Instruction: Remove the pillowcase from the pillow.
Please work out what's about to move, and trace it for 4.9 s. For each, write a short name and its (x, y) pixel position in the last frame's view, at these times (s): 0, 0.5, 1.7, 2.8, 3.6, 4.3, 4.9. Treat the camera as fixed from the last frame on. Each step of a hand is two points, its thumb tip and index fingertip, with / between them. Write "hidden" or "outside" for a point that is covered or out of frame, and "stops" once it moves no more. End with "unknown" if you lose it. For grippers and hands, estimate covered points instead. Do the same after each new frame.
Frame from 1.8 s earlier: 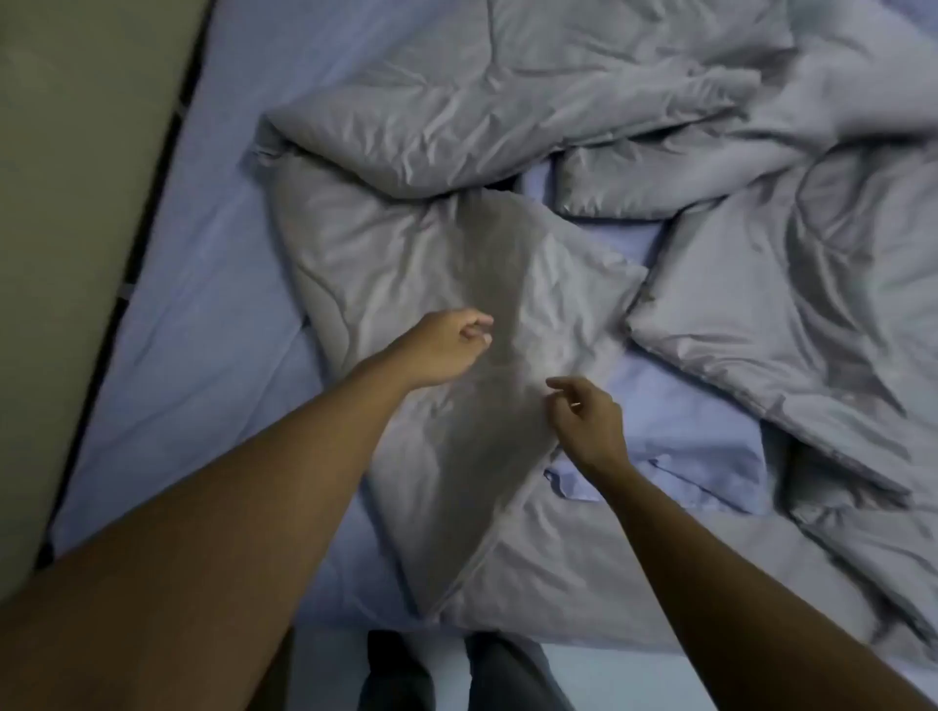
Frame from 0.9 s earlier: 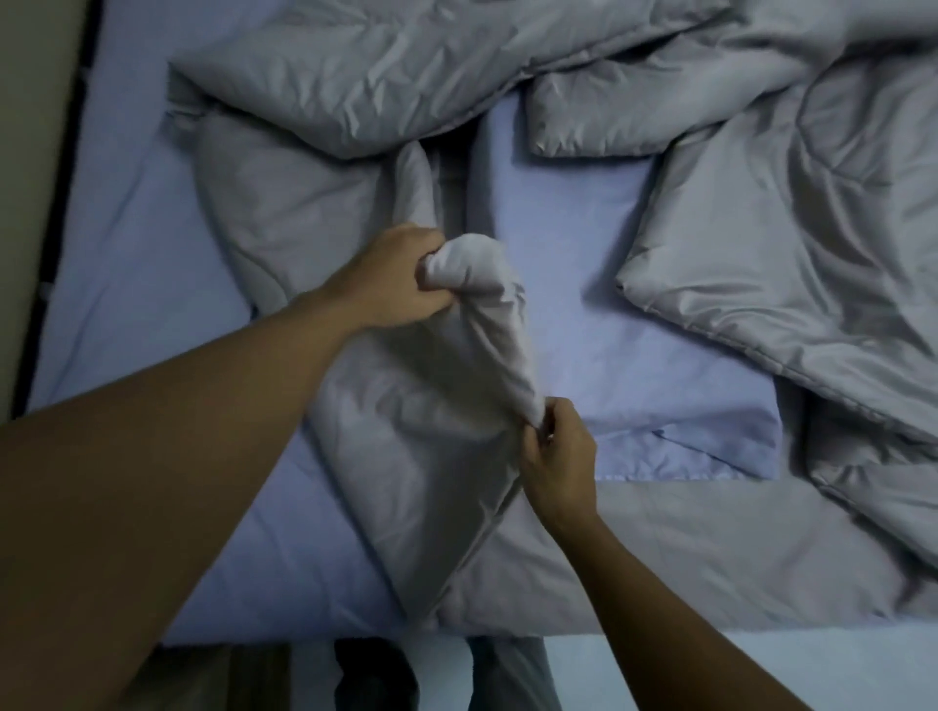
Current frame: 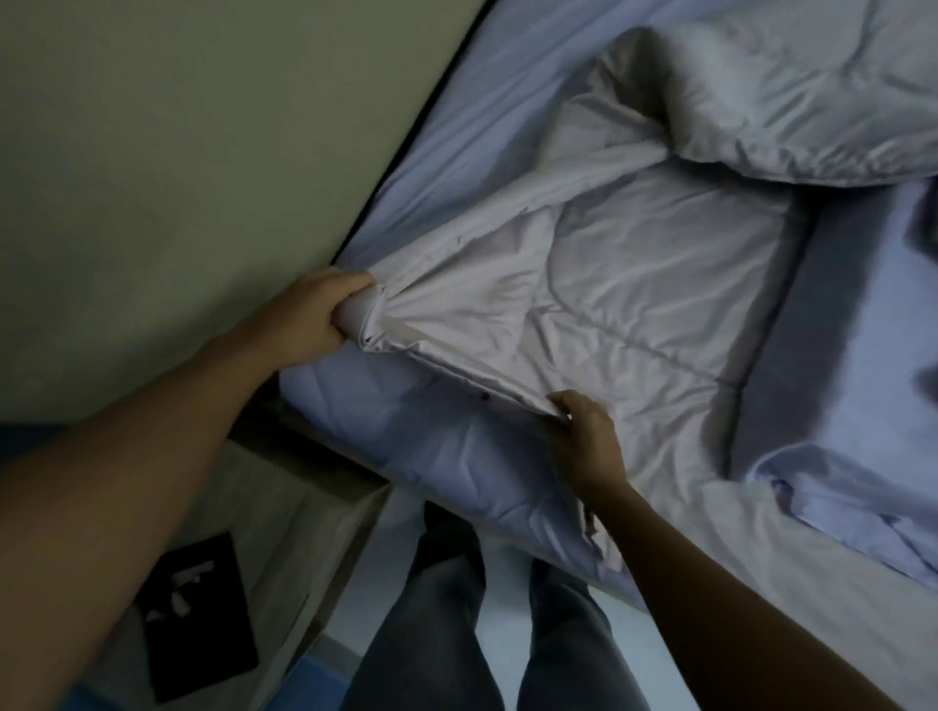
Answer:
grey quilt: (645, 279) (489, 314) outside stops
left hand: (341, 326)/(364, 283) (263, 350)/(273, 329) (385, 383)/(393, 366) outside outside outside outside
right hand: (553, 425)/(545, 410) (458, 416)/(459, 415) (517, 437)/(498, 422) outside outside outside outside

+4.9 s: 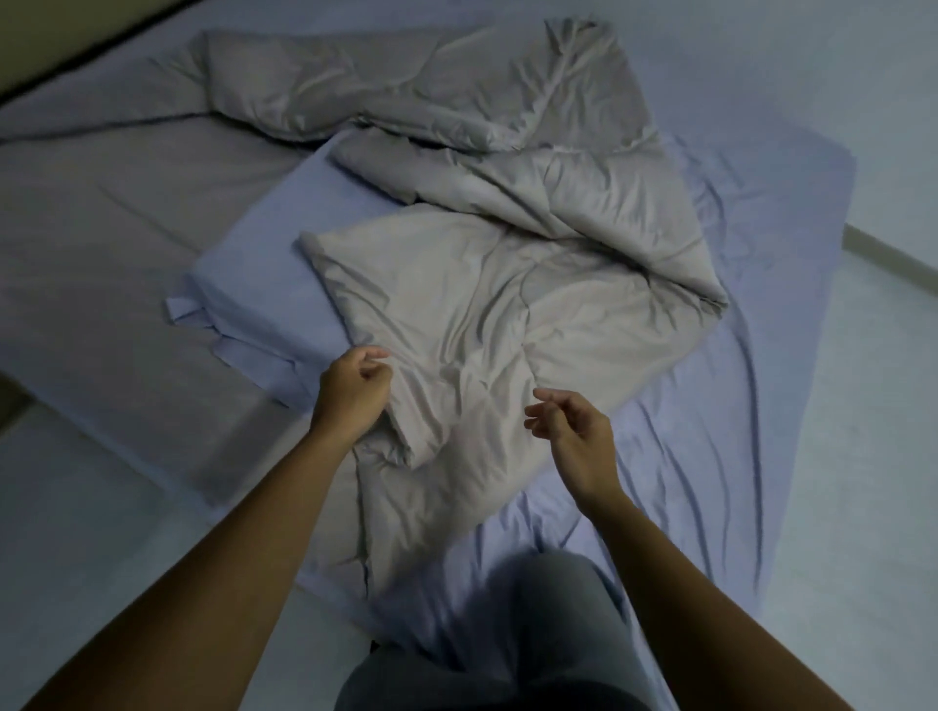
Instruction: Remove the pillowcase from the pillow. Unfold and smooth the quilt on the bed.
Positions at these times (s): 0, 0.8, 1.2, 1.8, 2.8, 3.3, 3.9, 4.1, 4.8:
grey quilt: (440, 271) (445, 323) (444, 329) (487, 358) (683, 597) (757, 705) (424, 322) stops
left hand: (383, 369)/(390, 355) (399, 361)/(368, 348) (421, 393)/(399, 378) (482, 516)/(481, 479) outside outside outside outside outside
right hand: (552, 405)/(536, 397) (422, 284)/(400, 256) (405, 301)/(390, 299) (614, 450)/(613, 435) outside outside outside outside outside

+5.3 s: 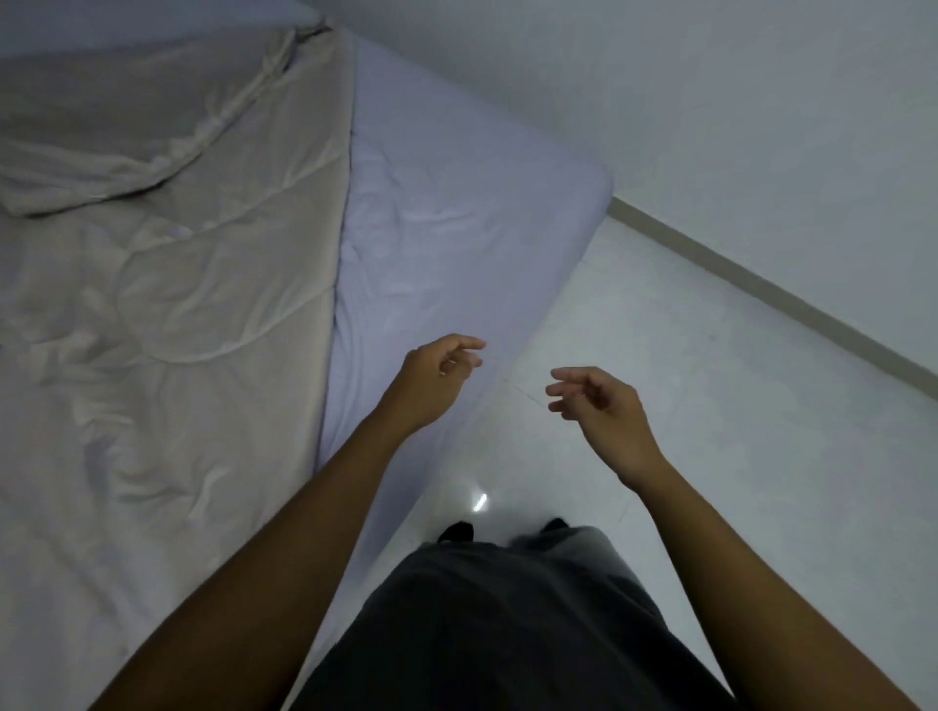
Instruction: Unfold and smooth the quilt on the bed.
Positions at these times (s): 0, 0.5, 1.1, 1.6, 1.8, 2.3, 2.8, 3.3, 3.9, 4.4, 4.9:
grey quilt: (154, 308) (154, 308) (154, 308) (154, 308) (154, 308) (154, 308) (178, 321) (159, 320) (166, 347) (161, 327) (233, 276)
left hand: (468, 359)/(484, 350) (518, 170)/(522, 167) (442, 85)/(443, 92) (328, 88)/(330, 103) (275, 85)/(276, 103) (129, 173)/(127, 187) (78, 295)/(14, 319) (99, 246)/(92, 270) (221, 256)/(200, 246) (286, 197)/(266, 214) (459, 171)/(425, 174)
right hand: (573, 389)/(555, 378) (614, 192)/(599, 181) (538, 97)/(527, 91) (402, 59)/(388, 58) (351, 73)/(339, 72) (202, 149)/(191, 155) (205, 234)/(176, 220) (223, 230)/(211, 225) (88, 252)/(82, 267) (202, 124)/(195, 115) (456, 86)/(459, 80)

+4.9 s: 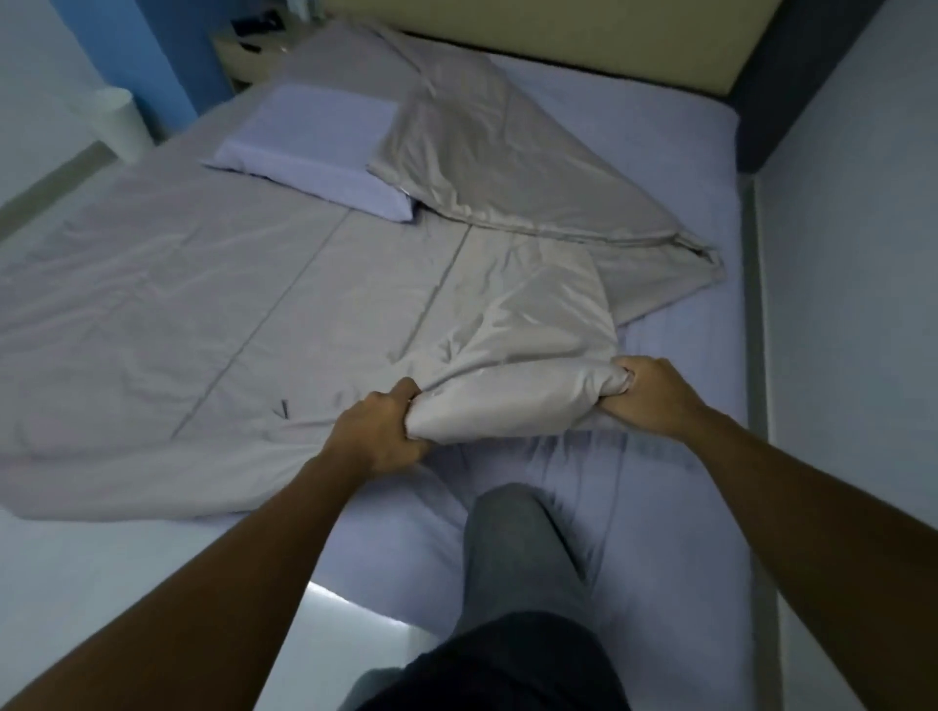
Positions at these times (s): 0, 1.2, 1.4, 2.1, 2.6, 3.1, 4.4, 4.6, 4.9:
grey quilt: (352, 286) (409, 321) stops
left hand: (433, 445)/(418, 405) outside outside outside/(918, 688) outside outside/(936, 218) (726, 56)/(721, 67) (694, 63)/(690, 72) (672, 51)/(666, 55)
right hand: (595, 398)/(610, 400) outside outside outside outside outside (783, 46)/(776, 38) (742, 38)/(734, 32) (689, 39)/(675, 35)

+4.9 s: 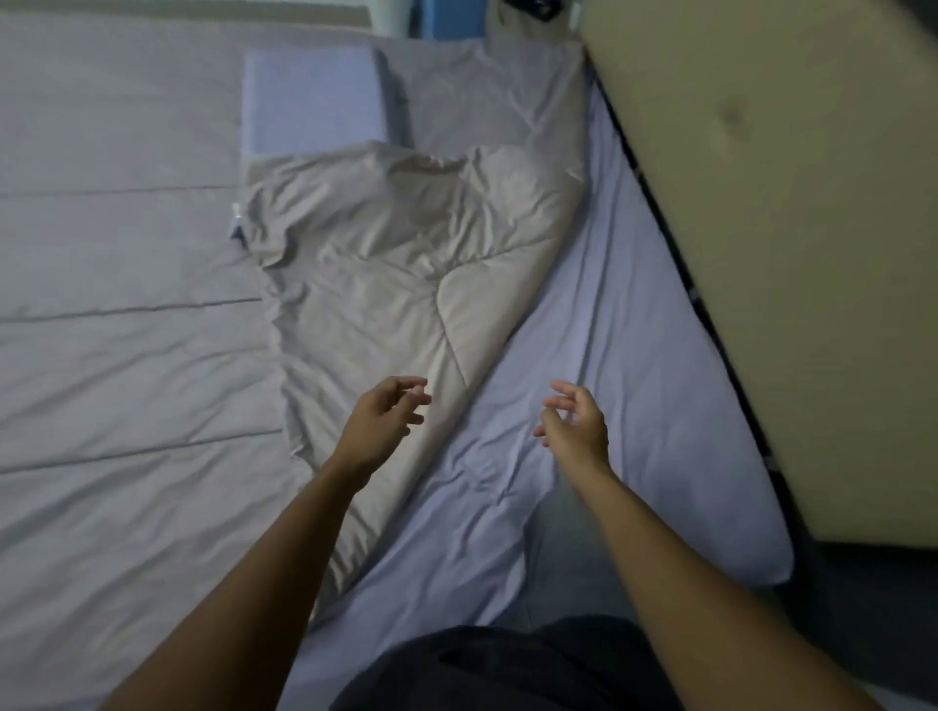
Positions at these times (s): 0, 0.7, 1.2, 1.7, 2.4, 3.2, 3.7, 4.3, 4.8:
grey quilt: (249, 323) (249, 323) (313, 312) (317, 321) (399, 342) (568, 372) (611, 386) (642, 391) (667, 417)
left hand: (416, 387)/(427, 382) (328, 317)/(338, 319) (328, 377)/(280, 379) (367, 366)/(359, 373) (542, 454)/(529, 446) (664, 559)/(656, 547) (701, 576)/(688, 550) (738, 521)/(743, 502) (743, 549)/(749, 514)
right hand: (553, 413)/(550, 387) (392, 280)/(382, 279) (300, 218)/(278, 176) (374, 237)/(376, 223) (613, 410)/(596, 391) (816, 518)/(803, 491) (885, 565)/(871, 556) (806, 556)/(800, 565) (822, 544)/(812, 554)

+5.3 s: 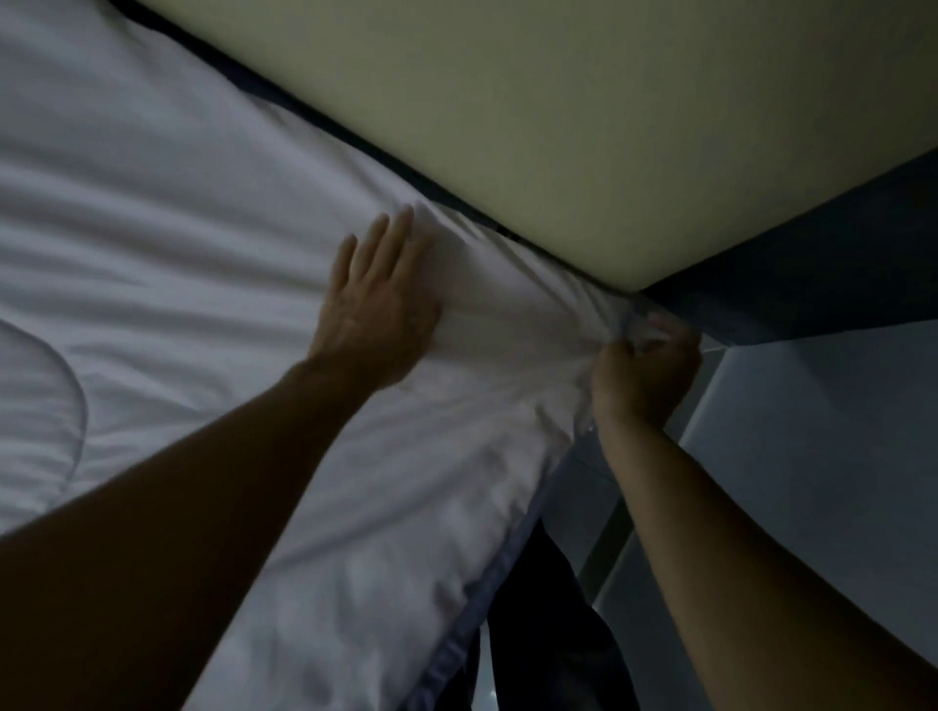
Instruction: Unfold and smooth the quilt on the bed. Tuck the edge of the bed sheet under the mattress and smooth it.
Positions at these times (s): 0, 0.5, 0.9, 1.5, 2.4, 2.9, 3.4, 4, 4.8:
grey quilt: (249, 337) (275, 300) (265, 335) outside outside outside outside outside outside
left hand: (436, 294)/(421, 224) (449, 290)/(426, 220) (453, 331)/(433, 264) (401, 373)/(395, 296) outside outside unknown
right hand: (627, 353)/(647, 325) (502, 338)/(550, 291) (608, 343)/(624, 327) (581, 381)/(611, 315) outside outside outside outside outside

